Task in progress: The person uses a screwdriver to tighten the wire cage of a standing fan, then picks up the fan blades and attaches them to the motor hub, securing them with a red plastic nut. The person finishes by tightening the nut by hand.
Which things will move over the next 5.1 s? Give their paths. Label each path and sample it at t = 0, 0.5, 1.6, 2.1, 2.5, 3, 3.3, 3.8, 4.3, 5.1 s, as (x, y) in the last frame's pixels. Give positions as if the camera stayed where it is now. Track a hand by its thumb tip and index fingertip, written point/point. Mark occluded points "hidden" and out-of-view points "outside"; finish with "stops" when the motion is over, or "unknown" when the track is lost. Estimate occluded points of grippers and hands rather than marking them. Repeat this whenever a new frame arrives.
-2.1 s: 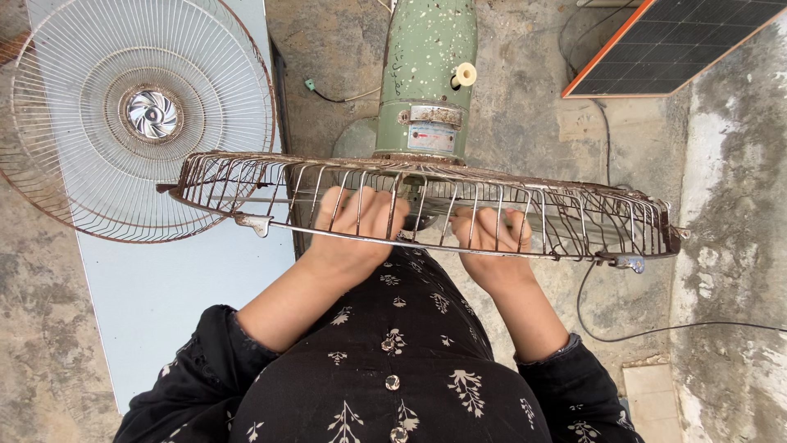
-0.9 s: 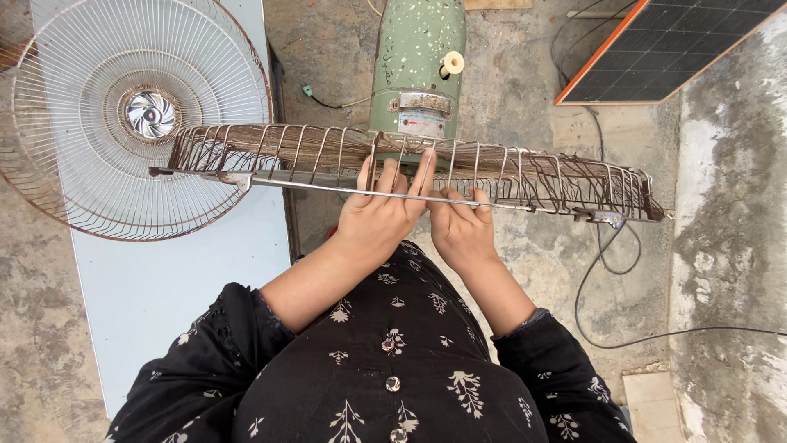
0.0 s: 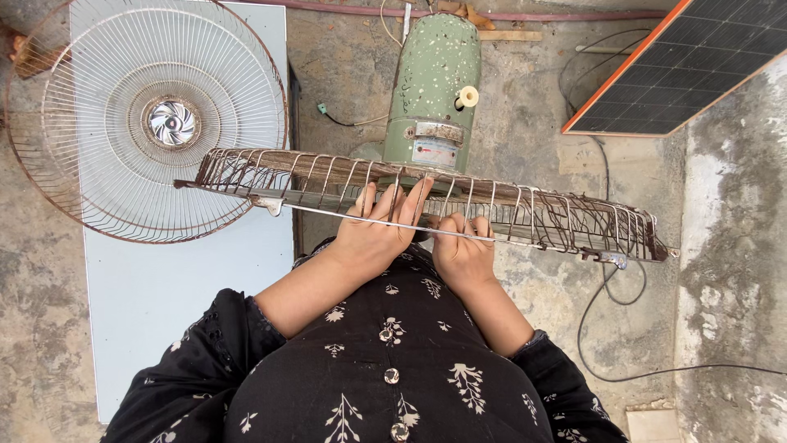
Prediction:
grey-green fan blade assembly: (422, 221) (412, 239) (401, 226) (398, 222) (397, 222) (399, 219) (398, 219) (396, 221) (399, 216) (406, 215)
left hand: (402, 218)/(421, 177) (392, 236)/(410, 208) (379, 208)/(391, 182) (373, 206)/(382, 188) (374, 213)/(384, 198) (377, 216)/(382, 206) (376, 217)/(384, 204) (376, 219)/(380, 208) (377, 212)/(390, 187) (388, 229)/(401, 214)
right hand: (440, 225)/(436, 223) (432, 244)/(429, 240) (423, 224)/(421, 225) (421, 225)/(415, 221) (418, 224)/(415, 228) (417, 223)/(417, 226) (417, 224)/(418, 226) (414, 228)/(414, 228) (418, 226)/(414, 219) (444, 222)/(439, 218)

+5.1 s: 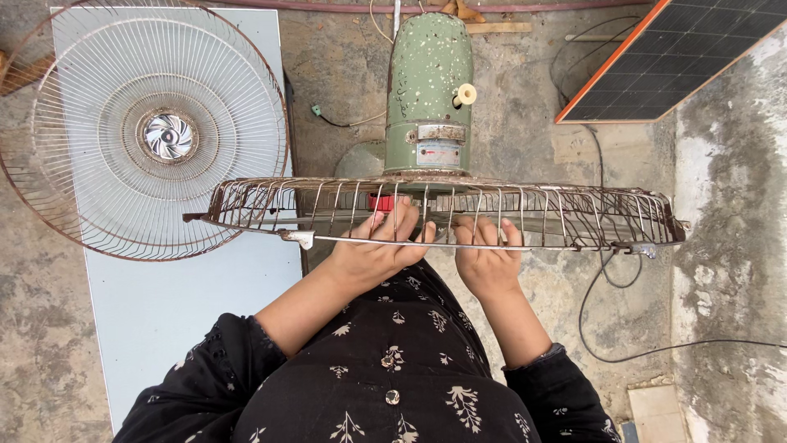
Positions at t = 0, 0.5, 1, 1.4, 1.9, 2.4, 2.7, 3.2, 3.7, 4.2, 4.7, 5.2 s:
left hand: (412, 239)/(426, 225) (413, 235)/(414, 226) (390, 224)/(388, 224) (395, 219)/(395, 225) (398, 223)/(397, 227) (399, 222)/(408, 219) (391, 222)/(396, 220) (426, 229)/(442, 223) (412, 228)/(415, 215) (426, 227)/(438, 205) (438, 224)/(456, 211) (385, 222)/(393, 211)
right hand: (464, 227)/(459, 224) (463, 228)/(458, 231) (446, 232)/(446, 233) (445, 229)/(443, 236) (455, 236)/(444, 236) (452, 233)/(448, 232) (446, 235)/(445, 238) (473, 227)/(465, 220) (455, 238)/(449, 231) (458, 233)/(454, 226) (463, 232)/(457, 221) (446, 236)/(441, 234)

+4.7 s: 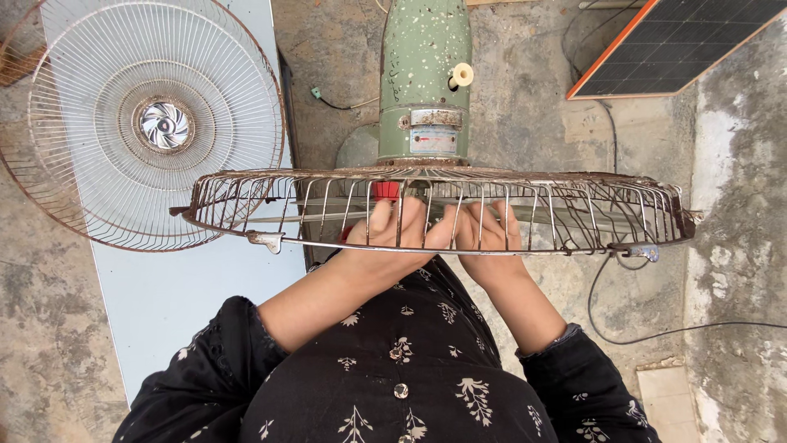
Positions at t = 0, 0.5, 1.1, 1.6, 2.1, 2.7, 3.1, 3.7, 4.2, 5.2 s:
grey-green fan blade assembly: (425, 215) (416, 219) (413, 216) (410, 210) (412, 211) (423, 222) (425, 210) (427, 203) (390, 181) (390, 181)
left hand: (431, 219)/(449, 205) (377, 216)/(385, 205) (379, 216)/(380, 207) (361, 216)/(370, 191) (377, 218)/(383, 201) (393, 224)/(401, 215) (394, 225)/(405, 201) (398, 266)/(411, 248) (358, 342)/(352, 341) outside
right hand: (461, 223)/(455, 212) (442, 228)/(437, 226) (440, 227)/(437, 227) (424, 231)/(416, 218) (431, 227)/(431, 224) (447, 238)/(441, 235) (445, 228)/(441, 218) (460, 265)/(449, 259) (411, 314)/(418, 314) (235, 426)/(216, 441)

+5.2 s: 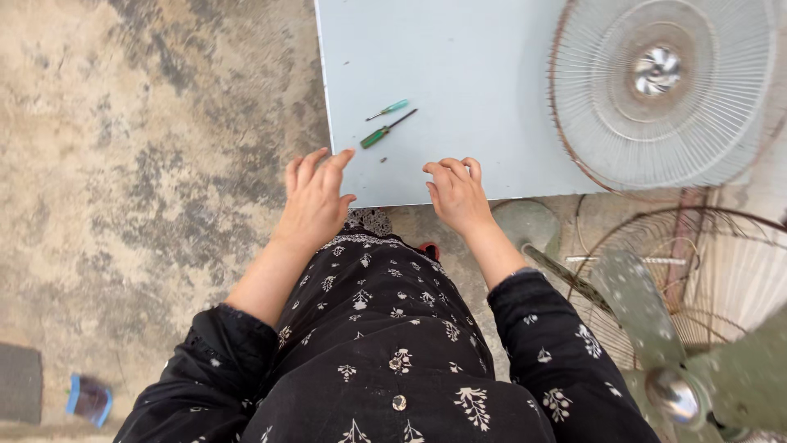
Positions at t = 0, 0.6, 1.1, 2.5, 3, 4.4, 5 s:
small dark screw: (384, 160) (384, 158) (387, 157) (681, 429) outside (652, 279) (464, 148)
left hand: (351, 198)/(348, 151) (312, 188)/(299, 148) (305, 196)/(286, 159) (702, 433)/outside outside (641, 275)/(666, 266) (458, 150)/(467, 130)
right hand: (430, 183)/(428, 168) (389, 163)/(386, 139) (386, 158)/(386, 136) (648, 423)/outside outside (648, 293)/(692, 300) (543, 217)/(566, 207)

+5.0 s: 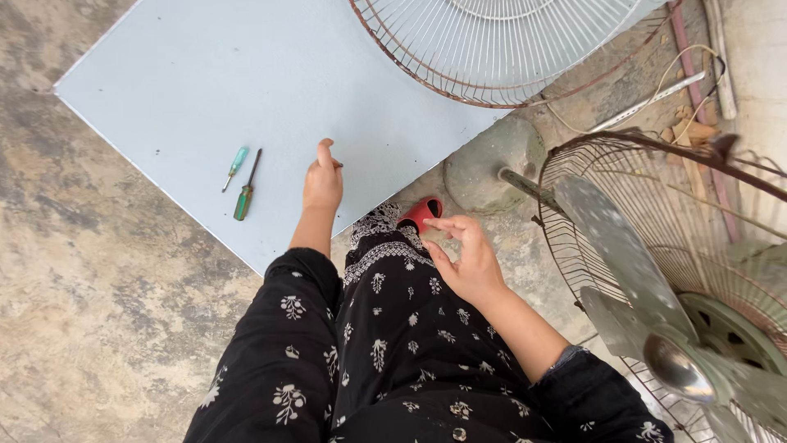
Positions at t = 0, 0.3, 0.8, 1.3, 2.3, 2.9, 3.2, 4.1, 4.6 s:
grey-green fan blade assembly: (679, 363) (679, 363) (679, 363) (679, 363) (688, 366) (682, 361) (680, 359) (650, 398) (665, 372)
left hand: (335, 169)/(328, 143) (324, 161)/(325, 134) (413, 188)/(402, 160) (703, 402)/(765, 368) (690, 332)/(698, 308) (682, 327)/(703, 314) (678, 322)/(697, 307) (634, 376)/(644, 356) (647, 350)/(666, 332)
right hand: (428, 245)/(446, 222) (426, 225)/(445, 205) (503, 318)/(531, 306) outside (691, 407)/outside (671, 400)/outside (670, 403)/outside (641, 428)/outside (669, 404)/(738, 420)

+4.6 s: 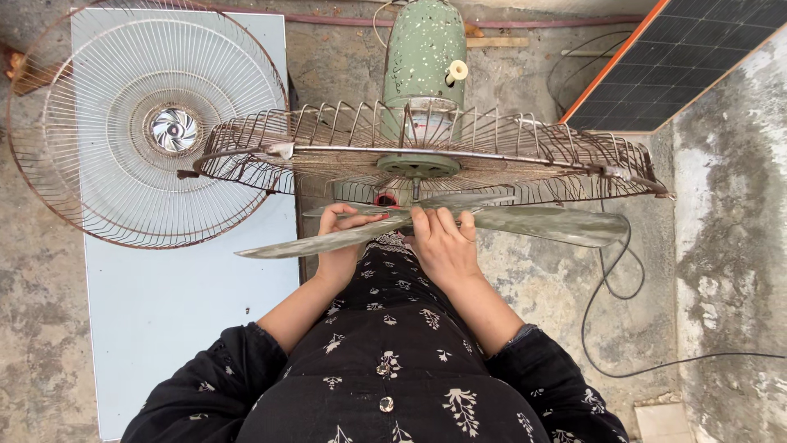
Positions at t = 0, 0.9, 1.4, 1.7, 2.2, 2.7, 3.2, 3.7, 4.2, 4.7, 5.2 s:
grey-green fan blade assembly: (407, 219) (402, 212) (405, 215) (406, 216) (422, 213) (423, 209) (429, 205) (427, 205) (425, 203) (426, 200) (431, 200)
left hand: (372, 227)/(354, 214) (367, 209)/(362, 197) (377, 256)/(361, 238) (410, 230)/(413, 220) (407, 214)/(413, 211) (393, 205)/(405, 214) (403, 198)/(411, 201) (401, 195)/(399, 201) (393, 193)/(398, 195) (392, 186)/(397, 189) (417, 188)/(415, 189)
right hand: (408, 236)/(416, 208) (406, 230)/(419, 184) (406, 229)/(427, 191) (412, 221)/(426, 188) (437, 231)/(437, 212) (493, 243)/(494, 246) (500, 220)/(503, 239) (493, 217)/(499, 238) (495, 209)/(498, 227) (503, 208)/(493, 223) (515, 203)/(509, 218)

